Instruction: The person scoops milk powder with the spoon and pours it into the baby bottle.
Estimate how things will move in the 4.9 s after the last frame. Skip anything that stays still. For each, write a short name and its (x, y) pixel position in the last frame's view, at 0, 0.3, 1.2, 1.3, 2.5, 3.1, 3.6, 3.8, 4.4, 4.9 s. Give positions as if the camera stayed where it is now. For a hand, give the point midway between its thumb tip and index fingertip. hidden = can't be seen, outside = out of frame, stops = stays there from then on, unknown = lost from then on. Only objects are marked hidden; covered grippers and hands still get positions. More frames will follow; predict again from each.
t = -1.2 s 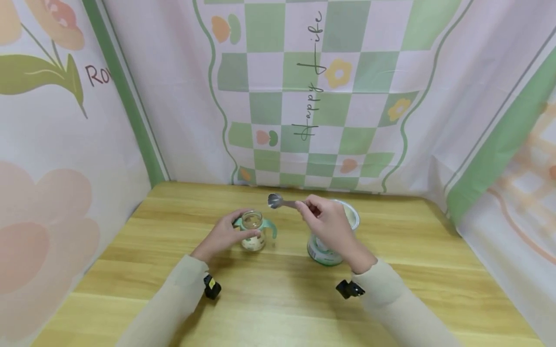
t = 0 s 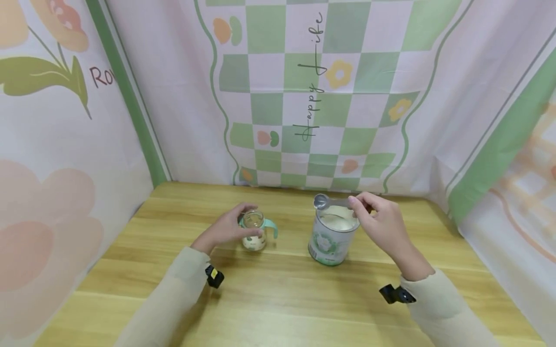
metal measuring spoon: (334, 202) (344, 204) (351, 213) (351, 215) (348, 217) (344, 225) (340, 225) (340, 224) (342, 219) (346, 213)
left hand: (271, 218) (278, 212) (325, 224) (329, 224) (348, 219) stops
right hand: (362, 205) (371, 206) (376, 214) (376, 214) (366, 215) (362, 223) (356, 224) (357, 223) (365, 215) (369, 210)

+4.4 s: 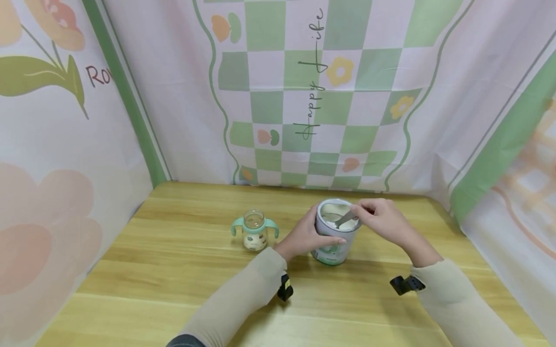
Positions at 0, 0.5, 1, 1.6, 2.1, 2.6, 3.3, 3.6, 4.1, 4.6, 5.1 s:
metal measuring spoon: (344, 219) (348, 213) (349, 210) (348, 211) (352, 208) (348, 207) (341, 201) (335, 199) (324, 198) (311, 197) (293, 196)
left hand: (350, 220) (350, 221) (351, 221) (350, 221) (349, 221) (343, 215) (329, 208) (312, 204) (283, 209) (273, 218) (272, 221)
right hand: (367, 214) (371, 209) (373, 208) (376, 208) (382, 205) (379, 204) (372, 201) (365, 198) (354, 196) (340, 193) (320, 192)

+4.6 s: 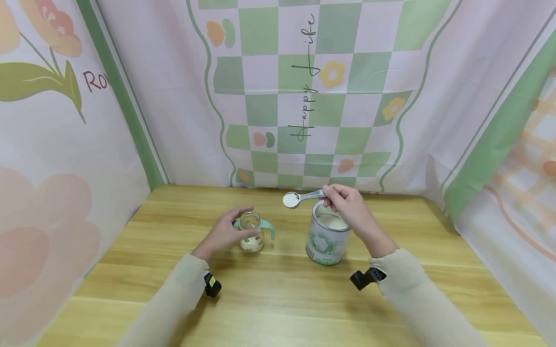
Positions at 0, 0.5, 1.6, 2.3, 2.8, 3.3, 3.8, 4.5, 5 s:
metal measuring spoon: (306, 197) (288, 196) (264, 205) (260, 213) stops
right hand: (334, 193) (314, 192) (285, 201) (277, 211) (275, 221) (277, 225) (277, 226) (278, 220) (278, 220)

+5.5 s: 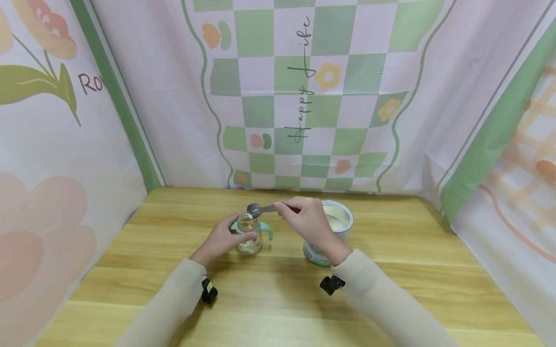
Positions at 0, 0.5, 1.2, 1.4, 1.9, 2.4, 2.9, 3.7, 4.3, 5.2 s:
metal measuring spoon: (265, 209) (277, 205) (310, 197) (315, 198) (326, 201) (337, 202) (337, 208) (334, 215) (328, 219) (321, 220)
left hand: (265, 224) (265, 224) (265, 222) (266, 218) (281, 204) (308, 207) (327, 212) (340, 216) stops
right hand: (287, 207) (300, 200) (337, 191) (342, 192) (354, 193) (365, 194) (363, 201) (353, 208) (346, 214) (337, 221)

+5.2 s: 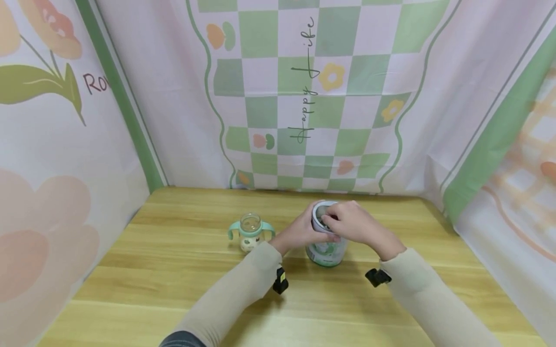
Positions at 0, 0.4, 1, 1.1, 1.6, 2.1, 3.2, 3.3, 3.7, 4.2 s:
metal measuring spoon: (324, 221) (329, 220) (336, 217) (337, 216) (338, 214) (343, 215) (345, 213) (345, 212) (346, 210) (344, 207)
left hand: (345, 218) (346, 219) (346, 219) (346, 219) (346, 219) (345, 219) (345, 219) (345, 219) (341, 215) (332, 214)
right hand: (340, 222) (344, 218) (356, 214) (358, 215) (361, 215) (369, 212) (374, 211) (374, 210) (375, 207) (373, 205)

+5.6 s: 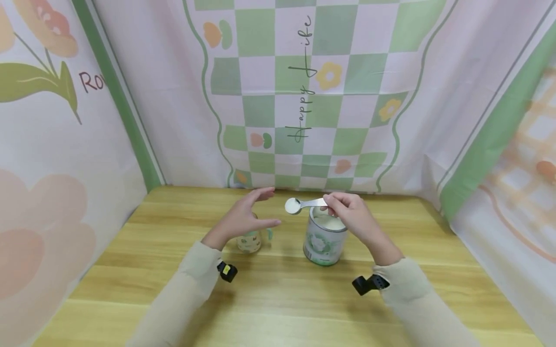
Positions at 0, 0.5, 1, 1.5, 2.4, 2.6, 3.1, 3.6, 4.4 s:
metal measuring spoon: (308, 203) (289, 205) (275, 206) (265, 208) (258, 217) (258, 220) (258, 221) (258, 222) (260, 215)
left hand: (289, 205) (272, 214) (265, 220) stops
right hand: (335, 203) (315, 203) (301, 205) (289, 207) (276, 219) (276, 220) (279, 226) (282, 225) (283, 221)

